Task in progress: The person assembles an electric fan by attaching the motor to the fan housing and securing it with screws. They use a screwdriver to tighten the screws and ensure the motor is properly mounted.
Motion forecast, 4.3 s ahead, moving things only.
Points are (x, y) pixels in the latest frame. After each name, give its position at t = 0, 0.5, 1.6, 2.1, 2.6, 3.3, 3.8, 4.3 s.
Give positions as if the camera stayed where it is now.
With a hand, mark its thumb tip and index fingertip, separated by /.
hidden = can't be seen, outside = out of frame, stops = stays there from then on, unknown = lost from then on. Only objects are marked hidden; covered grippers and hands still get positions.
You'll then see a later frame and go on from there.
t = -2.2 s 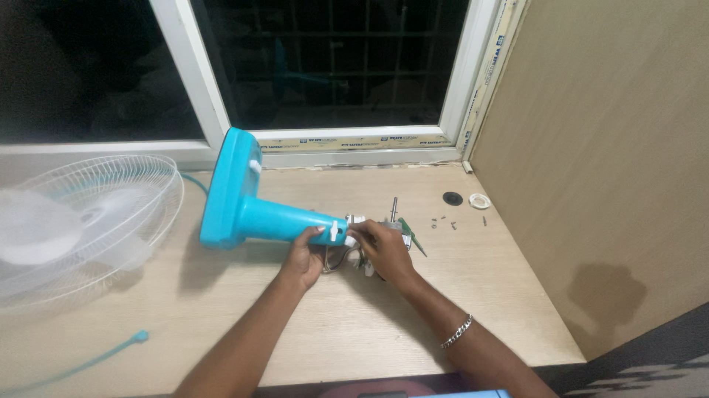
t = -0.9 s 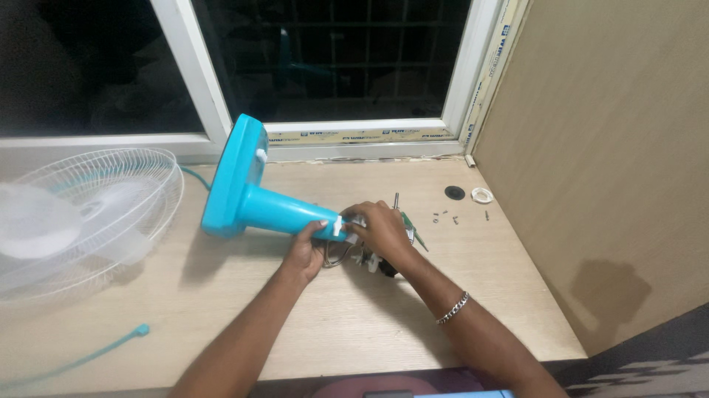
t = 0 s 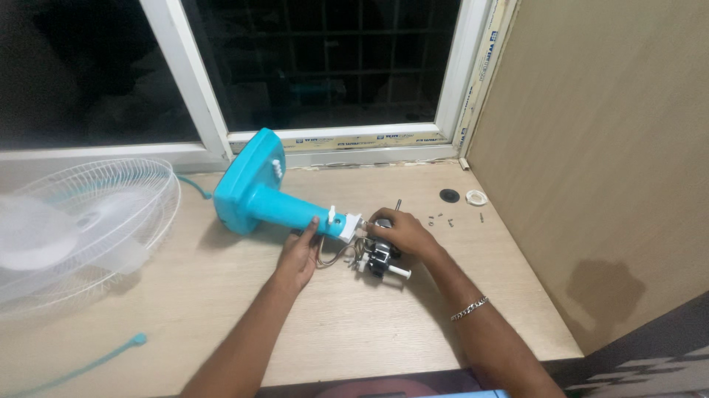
turquoise fan stand: (269, 200) (264, 201) (262, 198) (261, 204) (266, 190) stops
white wing knob: (331, 216) (331, 216) (331, 216) (331, 216) (307, 188) (297, 168) (317, 187) (334, 187)
left hand: (315, 221)/(315, 217) (337, 236)/(316, 222) (326, 228)/(309, 220) (326, 228)/(312, 222) (329, 225)/(310, 217) (336, 231)/(311, 217) stops
right hand: (368, 230)/(373, 223) (361, 231)/(369, 224) (368, 220)/(372, 221) (358, 219)/(353, 212) (341, 235)/(314, 224) (337, 228)/(316, 218) (341, 231)/(320, 225) (330, 236)/(322, 223)

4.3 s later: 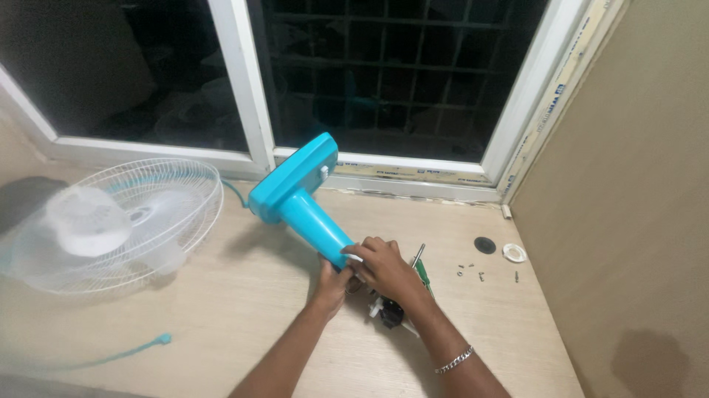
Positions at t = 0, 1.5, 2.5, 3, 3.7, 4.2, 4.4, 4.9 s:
right hand: (351, 268)/(345, 252) (354, 265)/(340, 248) (350, 266)/(347, 253) (337, 278)/(338, 258) (352, 275)/(348, 261) (342, 271)/(350, 260) (349, 284)/(344, 265) (346, 275)/(352, 257)

